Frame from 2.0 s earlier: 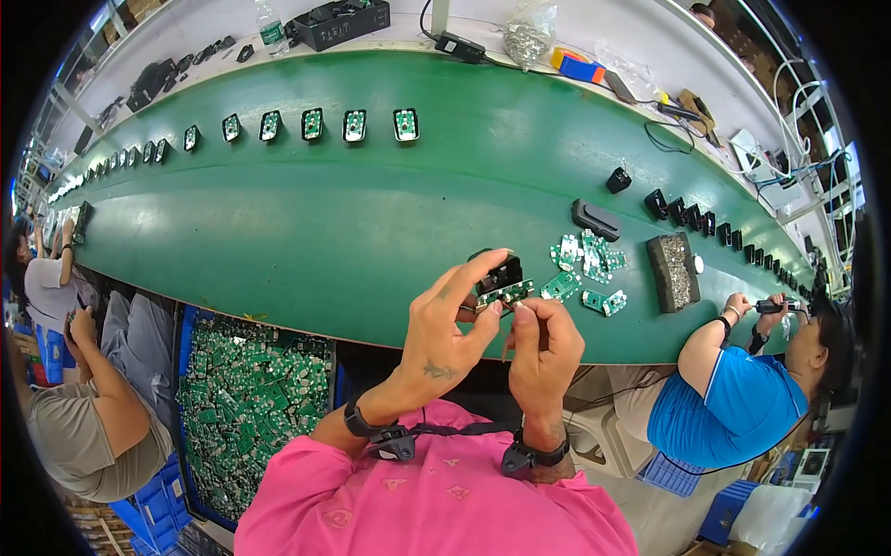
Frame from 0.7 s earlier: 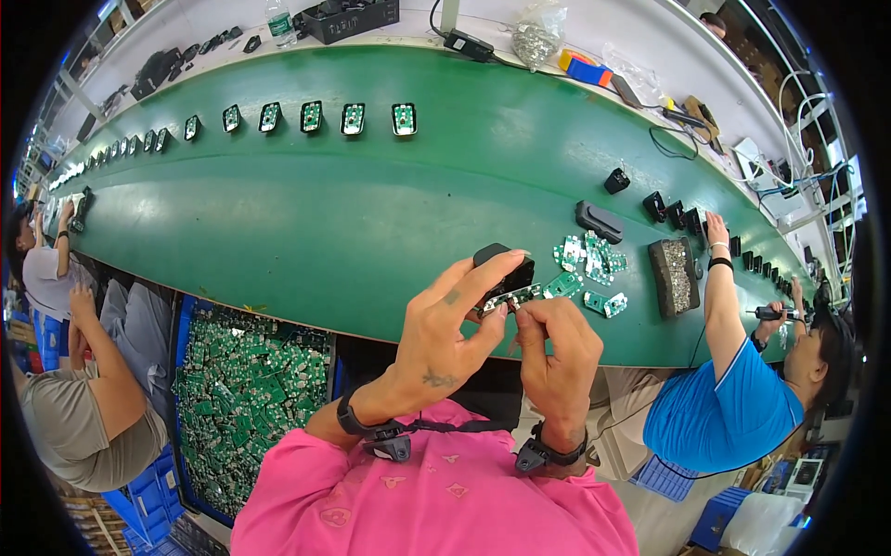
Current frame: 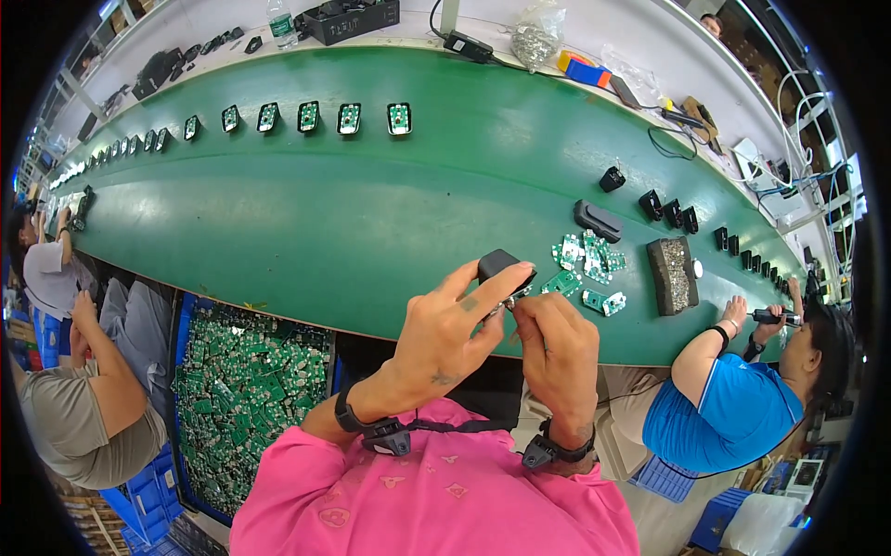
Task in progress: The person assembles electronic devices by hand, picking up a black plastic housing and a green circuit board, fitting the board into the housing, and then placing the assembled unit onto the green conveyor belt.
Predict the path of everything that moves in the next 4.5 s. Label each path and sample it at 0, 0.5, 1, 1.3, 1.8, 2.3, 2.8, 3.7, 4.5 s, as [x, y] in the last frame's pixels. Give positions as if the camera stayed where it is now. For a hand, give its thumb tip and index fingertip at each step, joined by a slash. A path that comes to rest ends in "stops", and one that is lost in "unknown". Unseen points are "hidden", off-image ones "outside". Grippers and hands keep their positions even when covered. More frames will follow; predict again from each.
black plastic housing: [501, 270] [492, 282] [489, 291] [495, 294] [499, 296] [494, 296] [493, 272] [421, 122] [421, 122]
green circuit board: [515, 296] [497, 297] [479, 307] [485, 325] [499, 309] [494, 301] [493, 275] [422, 120] [422, 120]
black plastic housing: [611, 179] [611, 179] [611, 179] [611, 179] [611, 179] [611, 179] [611, 179] [594, 166] [573, 250]
left hand: [489, 308]/[516, 263] [491, 308]/[499, 264] [490, 323]/[498, 272] [489, 321]/[500, 277] [478, 319]/[488, 267] [478, 301]/[482, 268] [479, 271]/[489, 247] [590, 179]/[563, 155] [516, 248]/[522, 227]
right hand: [522, 310]/[523, 310] [509, 308]/[513, 303] [487, 317]/[495, 314] [493, 323]/[496, 333] [502, 305]/[509, 318] [499, 297]/[504, 287] [495, 277]/[505, 251] [531, 305]/[561, 281] [578, 300]/[569, 293]

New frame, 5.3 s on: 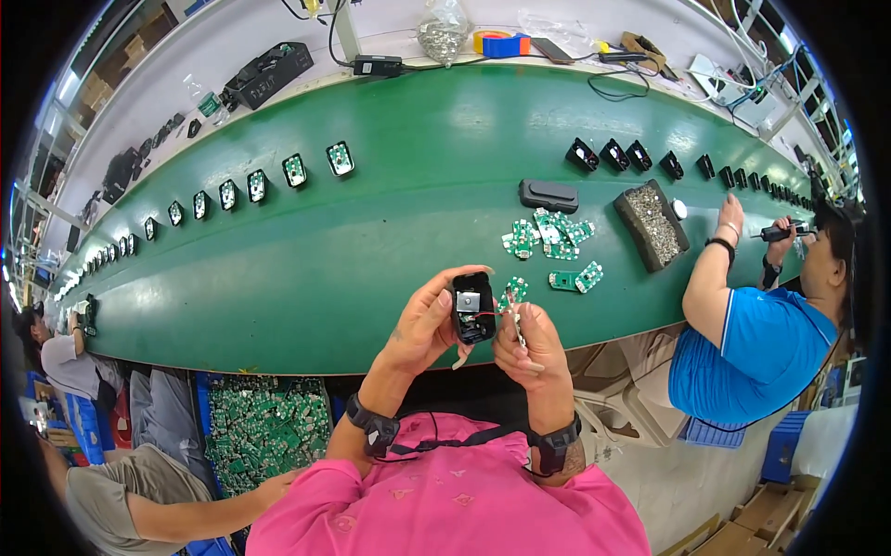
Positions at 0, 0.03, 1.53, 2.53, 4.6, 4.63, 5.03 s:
black plastic housing: [473, 307] [474, 308] [464, 310] [465, 322] [412, 323] [413, 324] [429, 326]
green circuit board: [517, 322] [515, 323] [479, 321] [473, 332] [432, 343] [433, 343] [444, 341]
left hand: [444, 287]/[480, 268] [445, 288]/[481, 268] [468, 325]/[474, 285] [474, 344]/[475, 288] [422, 356]/[411, 284] [423, 357]/[413, 285] [431, 362]/[429, 293]
right hand: [531, 299]/[515, 331] [529, 300]/[513, 331] [489, 325]/[500, 330] [497, 317]/[499, 311] [446, 356]/[450, 354] [447, 357]/[451, 354] [452, 360]/[453, 352]

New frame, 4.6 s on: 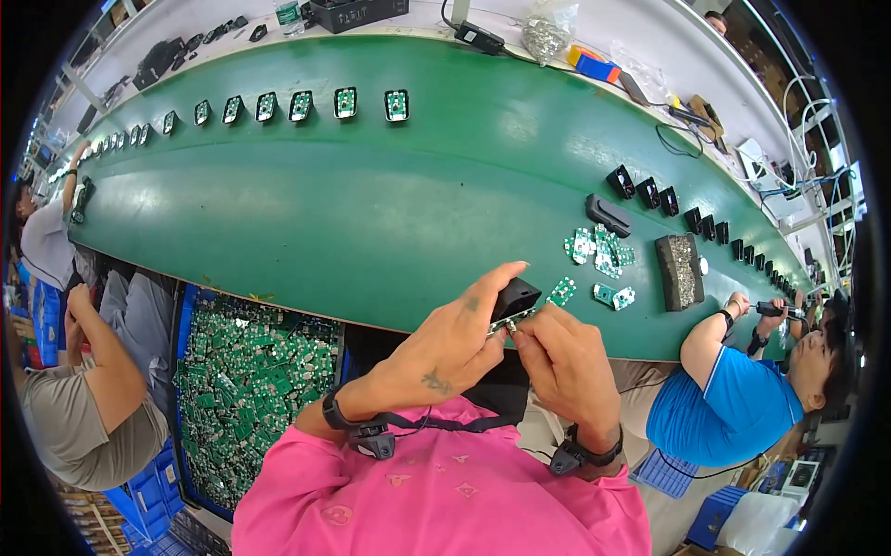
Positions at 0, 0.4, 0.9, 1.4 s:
black plastic housing: [514, 299] [523, 304] [497, 299] [476, 294]
green circuit board: [511, 321] [517, 322] [505, 308] [495, 297]
left hand: [499, 333]/[512, 259] [498, 339]/[520, 271] [505, 331]/[511, 281] [483, 326]/[490, 268]
right hand: [521, 338]/[526, 336] [523, 342]/[524, 335] [519, 325]/[524, 328] [508, 295]/[513, 303]

